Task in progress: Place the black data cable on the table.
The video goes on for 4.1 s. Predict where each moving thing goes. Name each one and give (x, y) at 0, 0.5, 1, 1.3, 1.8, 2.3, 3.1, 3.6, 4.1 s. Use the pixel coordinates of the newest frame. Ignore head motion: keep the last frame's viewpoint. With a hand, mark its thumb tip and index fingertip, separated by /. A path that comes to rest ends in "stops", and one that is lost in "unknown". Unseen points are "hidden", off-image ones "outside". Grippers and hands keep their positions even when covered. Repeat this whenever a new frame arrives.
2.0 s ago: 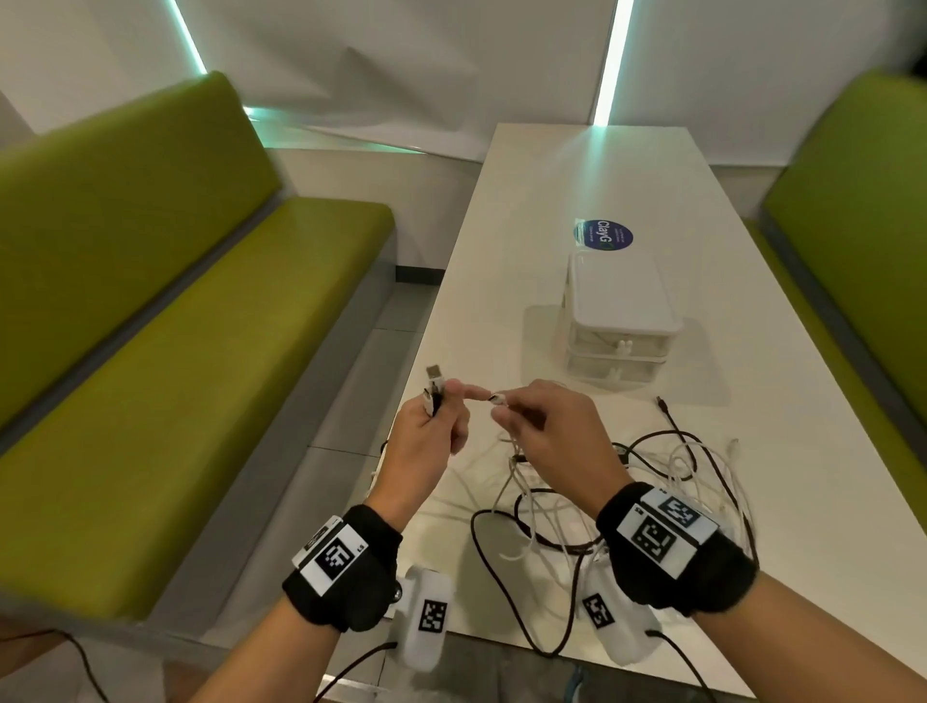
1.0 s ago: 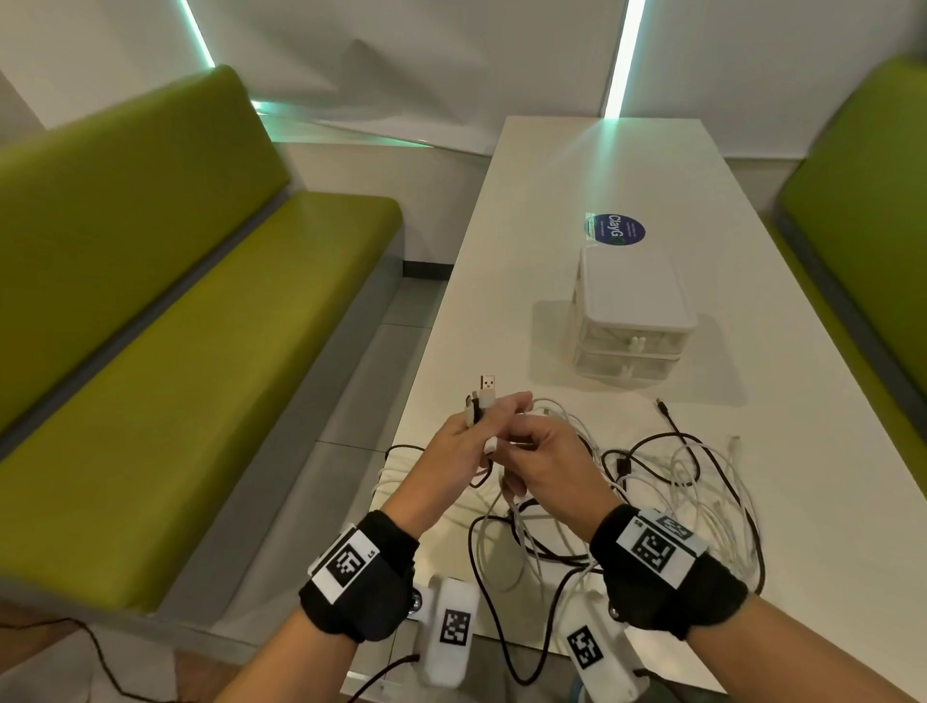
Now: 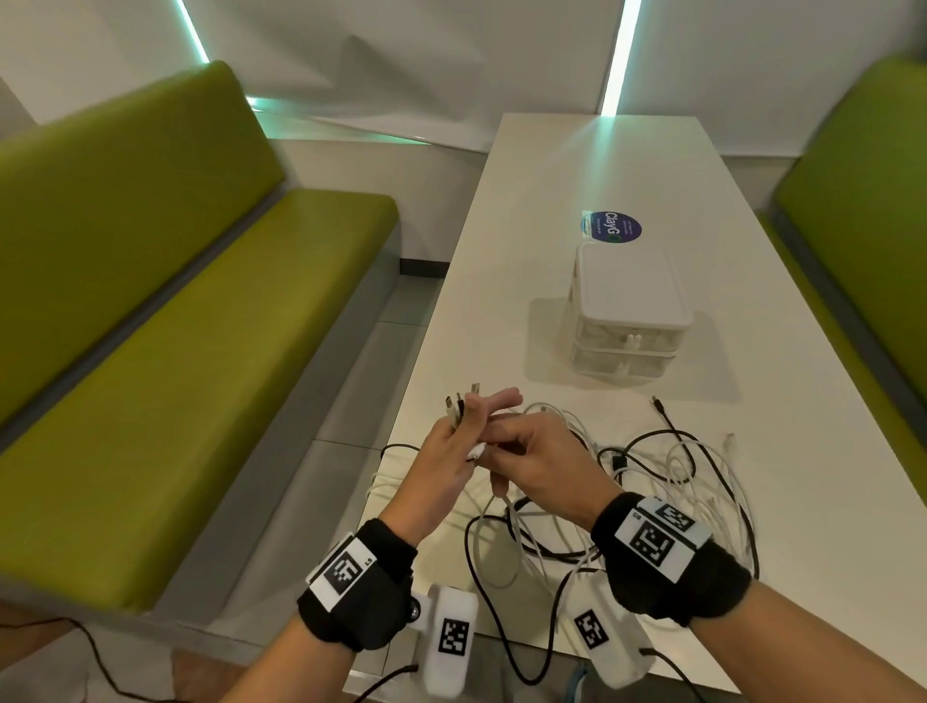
bunch of black and white cable ends: (459, 407) (439, 414) (468, 431) (450, 420) (428, 391) (526, 411) (457, 353) (463, 372) (547, 403)
black data cable: (530, 545) (530, 545) (530, 545) (530, 545) (530, 545) (530, 545) (530, 545) (530, 545) (578, 565)
white data cable: (495, 486) (495, 486) (505, 491) (497, 483) (488, 460) (526, 469) (512, 403) (515, 408) (586, 444)
tangled white data cables: (690, 481) (690, 481) (690, 481) (690, 481) (690, 481) (690, 481) (690, 481) (638, 529) (654, 525)
left hand: (477, 391)/(519, 391) (458, 396)/(512, 396) (506, 414)/(525, 428) (479, 394)/(516, 393) (463, 362)/(477, 431) (512, 432)/(522, 435) (485, 343)/(463, 383) (467, 362)/(492, 368) (521, 409)/(547, 410)
right hand: (478, 445)/(456, 450) (471, 431)/(463, 456) (497, 461)/(466, 460) (473, 447)/(463, 456) (485, 461)/(493, 486) (510, 445)/(511, 458) (545, 446)/(552, 460) (559, 416)/(557, 439) (576, 407)/(575, 429)

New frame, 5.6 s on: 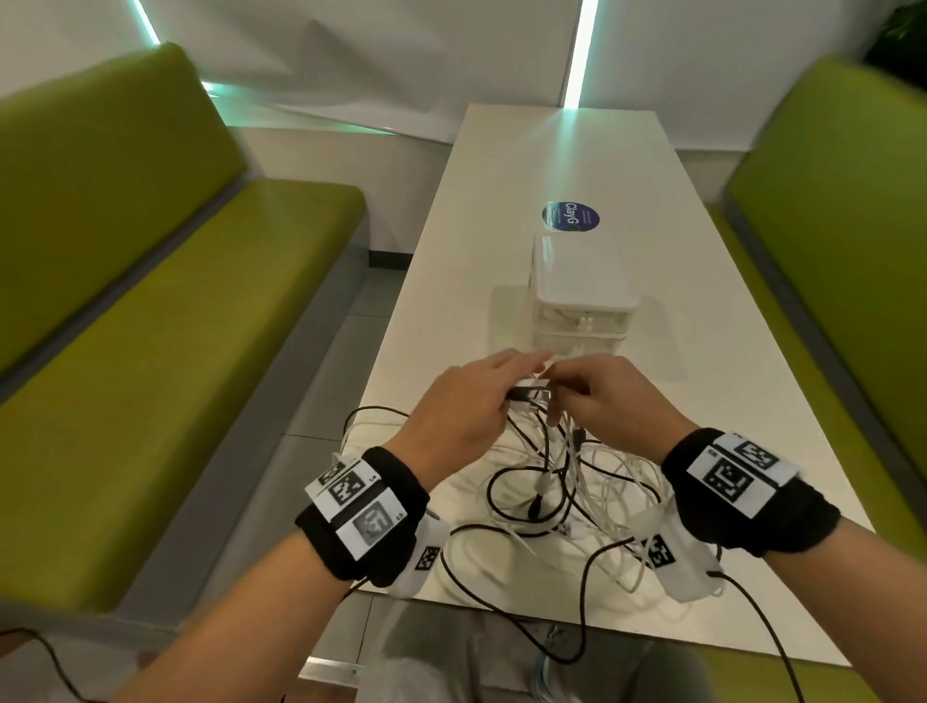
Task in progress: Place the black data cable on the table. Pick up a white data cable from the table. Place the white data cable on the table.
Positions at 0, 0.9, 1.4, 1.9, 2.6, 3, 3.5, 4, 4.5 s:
bunch of black and white cable ends: (526, 391) (352, 330) (379, 324) (488, 421) (364, 370) (452, 390) (440, 382) (480, 406) (418, 375)
white data cable: (550, 420) (428, 379) (430, 355) (438, 366) (425, 401) (451, 421) (475, 398) (422, 368) (457, 391)
tangled white data cables: (587, 486) (542, 503) stops
left hand: (492, 399)/(554, 349) (339, 334)/(344, 336) (356, 340)/(383, 291) (463, 417)/(485, 410) (357, 378)/(360, 388) (436, 392)/(473, 370) (413, 384)/(430, 392) (440, 405)/(493, 365) (395, 378)/(412, 385)
right hand: (549, 389)/(541, 411) (527, 436)/(539, 451) (517, 430)/(518, 444) (505, 430)/(506, 436) (508, 424)/(534, 450) (508, 421)/(533, 446) (515, 414)/(540, 441) (500, 412)/(514, 433) (503, 417)/(509, 432)

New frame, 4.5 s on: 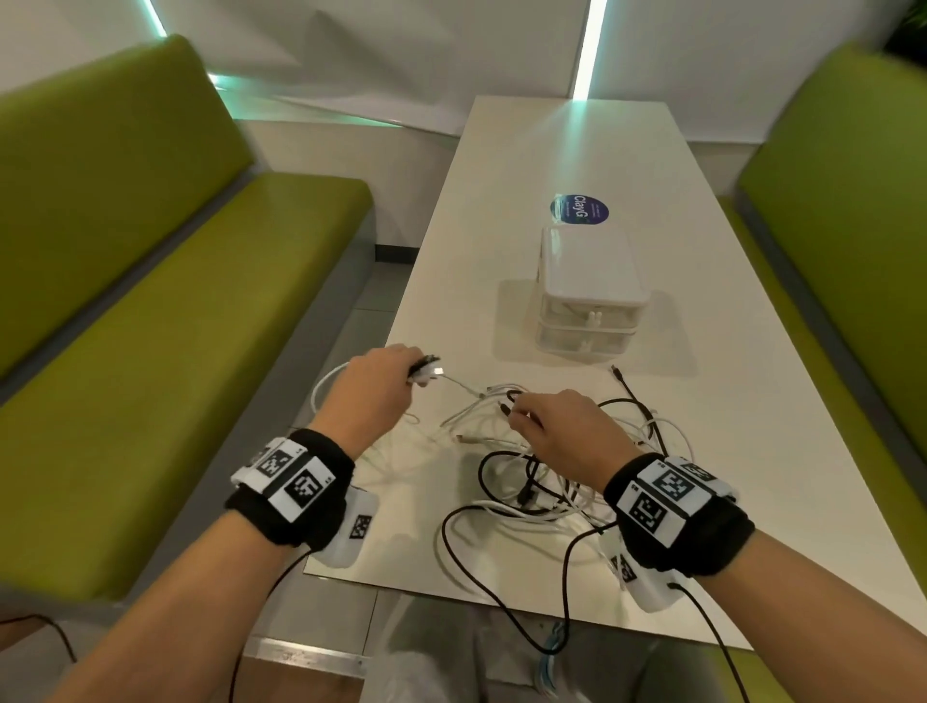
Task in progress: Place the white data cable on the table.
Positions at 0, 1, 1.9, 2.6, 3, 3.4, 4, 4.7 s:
bunch of black and white cable ends: (424, 370) (401, 364) (454, 355) (395, 290) (373, 264) (475, 368) (369, 288) (305, 287)
black data cable: (519, 507) (482, 502) (535, 514) stops
white data cable: hidden hidden (489, 402) (464, 368) (452, 373) (494, 412) (456, 345) (427, 346)
left hand: (401, 372)/(418, 379) (389, 366)/(397, 379) (490, 376)/(479, 386) (428, 269)/(439, 322) (433, 247)/(393, 296) (512, 376)/(482, 418) (389, 268)/(400, 316) (325, 256)/(354, 298)
right hand: (510, 412)/(516, 427) (499, 431)/(497, 440) (489, 409)/(497, 411) (479, 401)/(487, 428) (494, 384)/(498, 418) (499, 376)/(503, 402) (500, 378)/(503, 407) (490, 384)/(501, 416)

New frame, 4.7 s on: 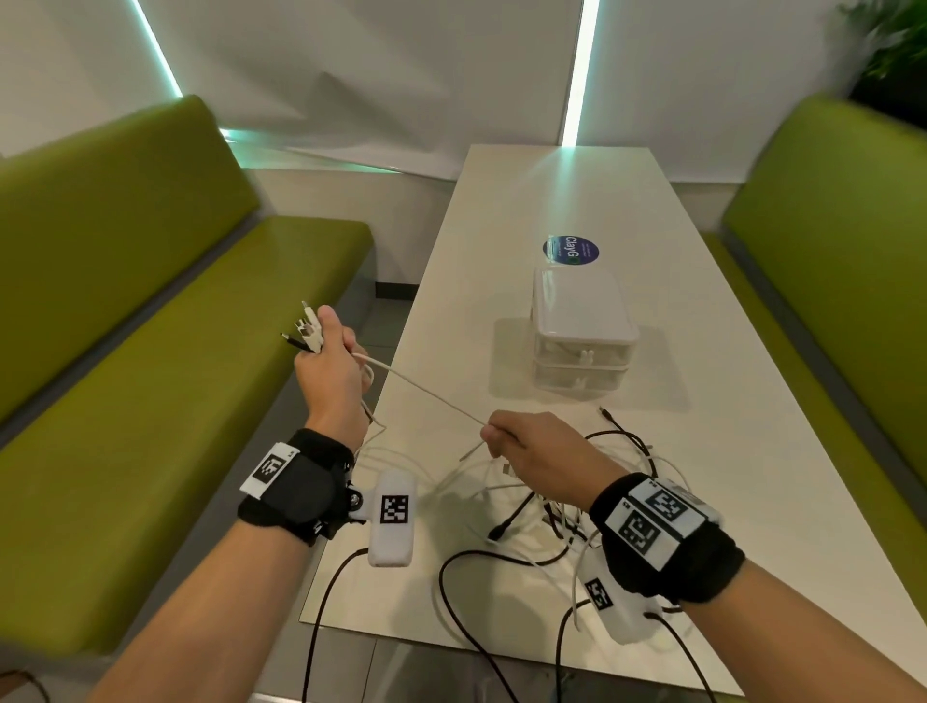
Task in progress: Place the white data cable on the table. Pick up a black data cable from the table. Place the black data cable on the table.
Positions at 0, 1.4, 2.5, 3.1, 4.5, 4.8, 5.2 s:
bunch of black and white cable ends: (306, 333) (384, 329) (431, 358) (458, 391) (414, 354) (416, 363) (493, 415)
black data cable: (539, 557) (539, 557) (533, 571) (529, 559) (521, 525) (518, 518) (514, 546)
white data cable: (423, 388) (460, 391) (482, 393) (482, 374) (470, 376) (470, 379) (409, 386)
tangled white data cables: (562, 515) (562, 515) (550, 517) (557, 513) (523, 478) (522, 470) (530, 503)
left hand: (326, 304)/(353, 343) (411, 316)/(400, 361) (450, 364)/(452, 383) (437, 384)/(472, 345) (410, 350)/(406, 373) (425, 365)/(409, 390) (474, 411)/(489, 399)
right hand: (484, 425)/(496, 455) (496, 424)/(508, 462) (503, 409)/(522, 447) (515, 414)/(518, 448) (507, 403)/(517, 426) (512, 399)/(505, 411) (509, 425)/(493, 418)

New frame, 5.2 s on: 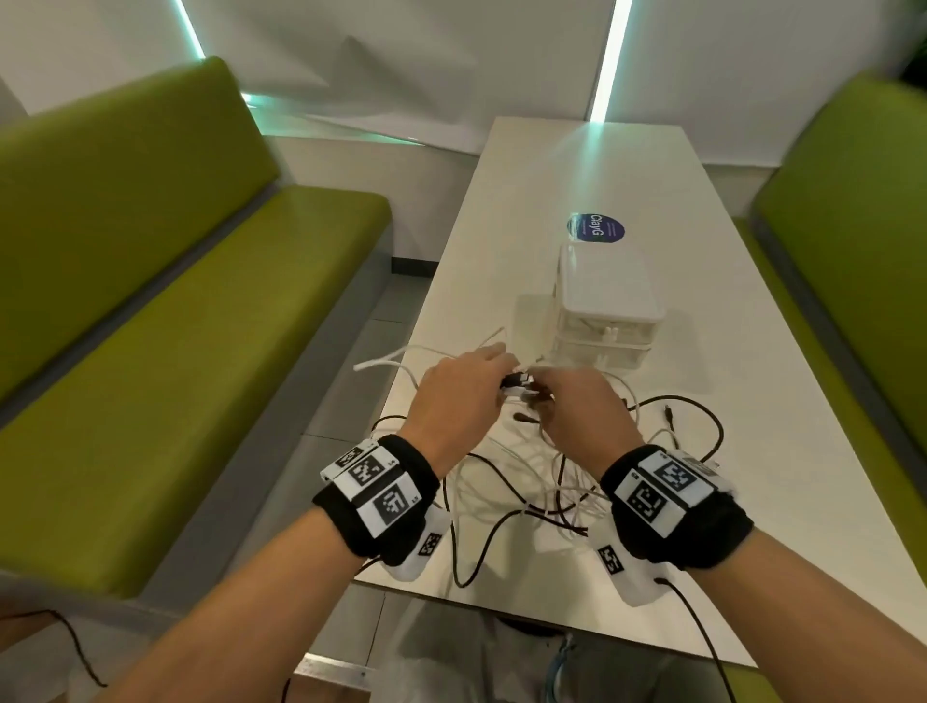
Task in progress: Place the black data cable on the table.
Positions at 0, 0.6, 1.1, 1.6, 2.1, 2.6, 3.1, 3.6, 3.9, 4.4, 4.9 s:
bunch of black and white cable ends: (517, 384) (466, 330) (457, 330) (510, 377) (510, 362) (508, 366) (513, 378) (487, 368) (482, 369) (431, 342) (353, 321)
black data cable: (536, 510) (547, 510) (558, 508) (569, 478) (570, 474) (569, 467) (562, 472) (555, 468) (553, 481) (547, 473) (543, 477)
white data cable: (435, 352) (504, 358) (512, 350) (572, 350) (555, 359) (549, 376) (544, 385) (528, 376) (512, 383) (478, 363) (398, 360)
tangled white data cables: (550, 471) (551, 458) (568, 442) (585, 443) (573, 454) (565, 446) (571, 455) (567, 459) (566, 475) (572, 485) (572, 485)
left hand: (498, 379)/(514, 369) (446, 337)/(463, 348) (434, 339)/(458, 289) (495, 382)/(510, 385) (504, 372)/(513, 382) (530, 372)/(508, 382) (534, 384)/(494, 399) (492, 371)/(487, 397) (493, 372)/(518, 390) (435, 346)/(454, 358) (360, 322)/(362, 356)
right hand: (532, 395)/(517, 388) (527, 398)/(524, 390) (548, 382)/(543, 393) (626, 395)/(615, 384) (563, 418)/(561, 408) (557, 392)/(544, 392) (556, 391)/(552, 413) (548, 396)/(542, 368) (519, 412)/(525, 404) (545, 407)/(546, 401) (525, 417)/(521, 406)

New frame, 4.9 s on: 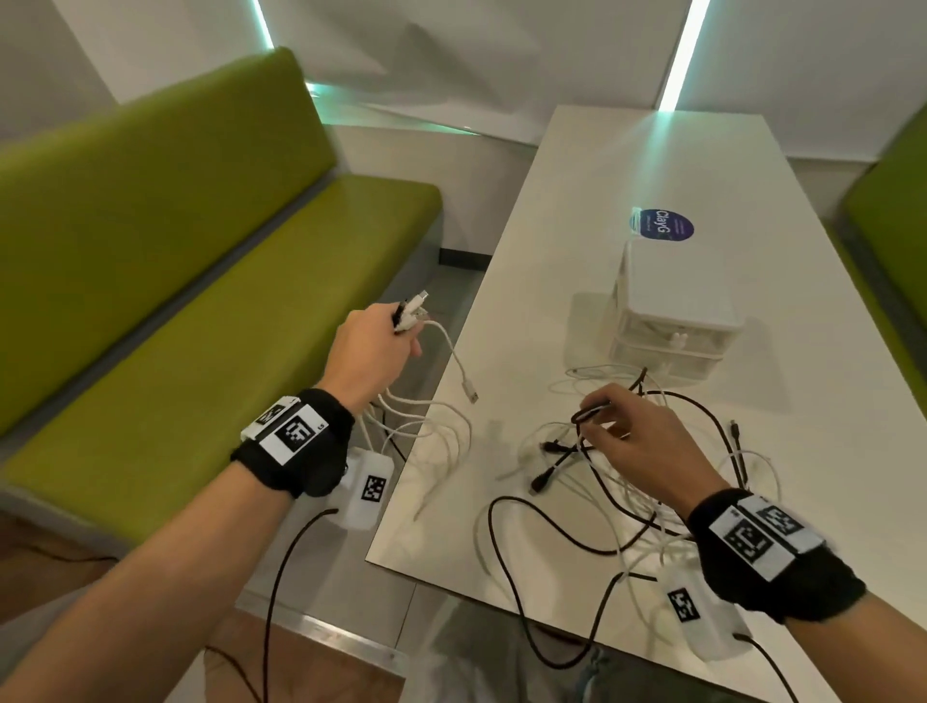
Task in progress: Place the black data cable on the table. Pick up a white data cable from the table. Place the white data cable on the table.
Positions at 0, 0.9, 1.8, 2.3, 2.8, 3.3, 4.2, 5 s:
bunch of black and white cable ends: (410, 313) (511, 412) (523, 367) (532, 375) (512, 367) (495, 359) (454, 322) (465, 347)
black data cable: (601, 490) (601, 490) (602, 491) (600, 496) (598, 493) (588, 469) (598, 471) (580, 478)
tangled white data cables: (630, 500) (630, 500) (630, 500) (630, 500) (629, 510) (629, 481) (655, 460) (603, 492)
left hand: (417, 314)/(417, 349) (527, 417)/(506, 439) (576, 371)/(548, 390) (586, 392)/(564, 402) (547, 351)/(572, 406) (528, 340)/(537, 385) (479, 301)/(498, 353) (496, 323)/(508, 366)
right hand: (583, 424)/(579, 412) (593, 426)/(574, 402) (605, 438)/(602, 441) (570, 451)/(556, 450) (572, 444)/(554, 419) (638, 441)/(603, 391) (676, 375)/(661, 373) (554, 414)/(553, 402)

